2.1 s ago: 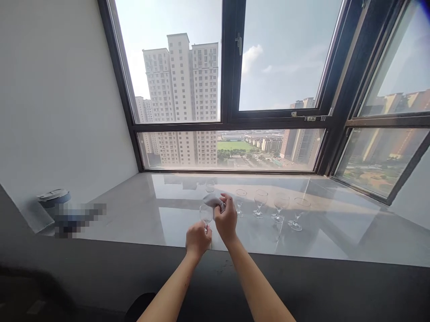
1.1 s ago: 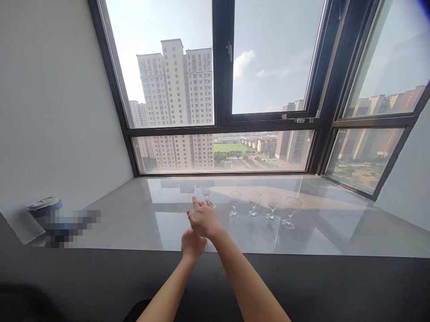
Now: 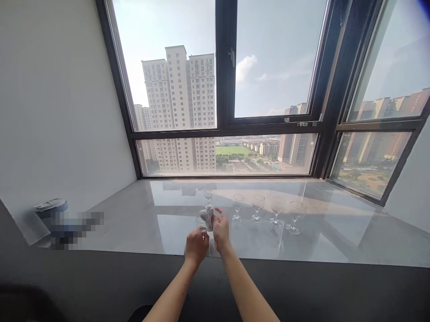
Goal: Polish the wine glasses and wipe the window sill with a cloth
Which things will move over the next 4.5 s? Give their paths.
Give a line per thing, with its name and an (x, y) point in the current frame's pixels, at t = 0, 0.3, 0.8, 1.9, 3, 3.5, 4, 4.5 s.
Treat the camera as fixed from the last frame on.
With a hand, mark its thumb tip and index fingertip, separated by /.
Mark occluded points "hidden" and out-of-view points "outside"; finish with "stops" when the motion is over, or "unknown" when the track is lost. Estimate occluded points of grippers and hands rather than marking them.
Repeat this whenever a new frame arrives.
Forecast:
grey cloth: (207, 216) (205, 221) (205, 214) (208, 229) (211, 223) (207, 224) (215, 221) (245, 233)
clear wine glass: (203, 223) (203, 225) (202, 222) (184, 223) (194, 219) (192, 219) (189, 217) (219, 211)
left hand: (203, 233)/(206, 235) (204, 232)/(206, 235) (204, 231)/(206, 233) (200, 224)/(202, 228) (204, 222)/(201, 222) (203, 221)/(201, 221) (202, 220)/(199, 219) (224, 217)/(222, 212)
right hand: (213, 213)/(215, 208) (209, 220)/(209, 214) (209, 216)/(210, 207) (212, 222)/(215, 217) (213, 223)/(222, 212) (209, 227)/(209, 213) (221, 228)/(220, 215) (256, 238)/(247, 226)

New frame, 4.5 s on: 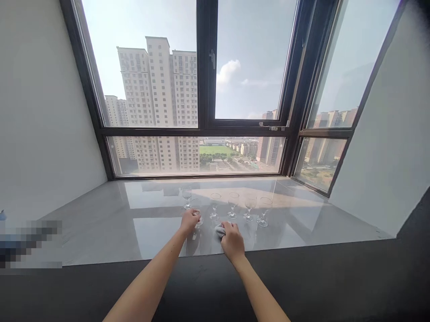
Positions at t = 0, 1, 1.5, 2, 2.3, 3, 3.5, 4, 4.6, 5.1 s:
grey cloth: (220, 231) (220, 229) (221, 230) (220, 228) (220, 228) (221, 228) (221, 229) (220, 225) (185, 213) (180, 216)
clear wine glass: (196, 211) (207, 206) (212, 204) stops
clear wine glass: (187, 197) (187, 197) (187, 197) (187, 197) (187, 194) (191, 205) (181, 217) (183, 221) (185, 222) (185, 224)
left hand: (201, 217)/(199, 213) (213, 210)/(211, 206) (216, 208)/(215, 203) (199, 203)/(196, 204) (193, 195)/(176, 192) (199, 207)/(191, 202) (187, 223)/(178, 212) (186, 228)/(186, 230) (188, 232)/(190, 232) (187, 232)/(188, 237)
right hand: (229, 235)/(222, 223) (229, 234)/(222, 224) (228, 234)/(222, 225) (228, 234)/(222, 225) (229, 234)/(222, 227) (229, 234)/(222, 226) (229, 234)/(222, 226) (224, 233)/(224, 217) (196, 214)/(190, 202) (191, 217)/(184, 201)

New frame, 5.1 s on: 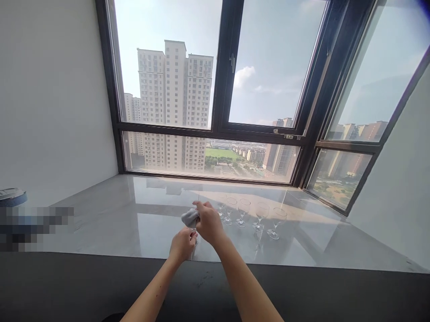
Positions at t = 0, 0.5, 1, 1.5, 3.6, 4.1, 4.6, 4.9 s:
right hand: (202, 219)/(195, 202) (188, 213)/(191, 203) (187, 211)/(190, 208) (189, 213)/(191, 208) (194, 221)/(194, 208) (192, 216)/(196, 199) (196, 216)/(198, 196) (197, 220)/(200, 198)

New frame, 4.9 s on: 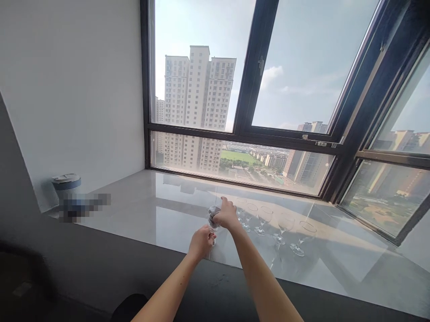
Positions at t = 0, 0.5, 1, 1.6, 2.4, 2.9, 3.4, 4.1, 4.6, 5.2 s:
grey cloth: (214, 217) (213, 219) (213, 220) (213, 219) (216, 225) (215, 221) (224, 220) (264, 241) (268, 241) (267, 240)
clear wine glass: (214, 222) (213, 222) (213, 223) (212, 222) (208, 222) (194, 216) (201, 214) (233, 225) (246, 221) (247, 221)
left hand: (213, 235)/(213, 239) (213, 235)/(212, 239) (213, 235)/(213, 238) (212, 234)/(212, 239) (211, 231)/(215, 230) (209, 218)/(208, 220) (214, 214)/(211, 214) (236, 236)/(237, 237) (235, 228)/(238, 223) (241, 217)/(235, 201)
right hand: (218, 220)/(221, 199) (216, 220)/(215, 205) (217, 218)/(218, 208) (220, 218)/(222, 210) (218, 231)/(221, 220) (213, 224)/(219, 216) (220, 222)/(222, 218) (274, 251)/(274, 234) stops

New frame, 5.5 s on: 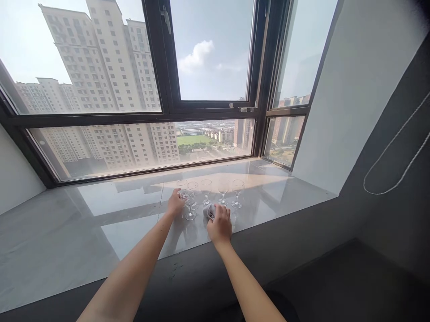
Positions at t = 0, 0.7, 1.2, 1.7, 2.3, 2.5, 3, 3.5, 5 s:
clear wine glass: (182, 196) (126, 205) stops
clear wine glass: (189, 203) (189, 203) (189, 203) (188, 202) (109, 229) (95, 235) (97, 229) stops
clear wine glass: (191, 191) (191, 191) (191, 191) (191, 191) (191, 191) (191, 191) (191, 191) (193, 193) (135, 220)
left hand: (186, 199)/(182, 189) (133, 212)/(128, 207) (156, 212)/(144, 204) (194, 202)/(186, 197) (120, 222)/(108, 221) (104, 227)/(85, 227) (174, 213)/(167, 202) (200, 194)/(191, 188) (212, 192)/(197, 177)

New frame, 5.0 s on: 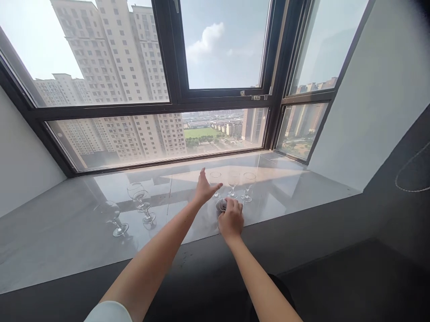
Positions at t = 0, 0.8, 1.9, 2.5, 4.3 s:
clear wine glass: (216, 182) (170, 183) (162, 180) (153, 186) (153, 186)
left hand: (221, 184)/(206, 168) (173, 185)/(168, 175) (176, 176)/(171, 167) (241, 183)/(234, 166) unknown

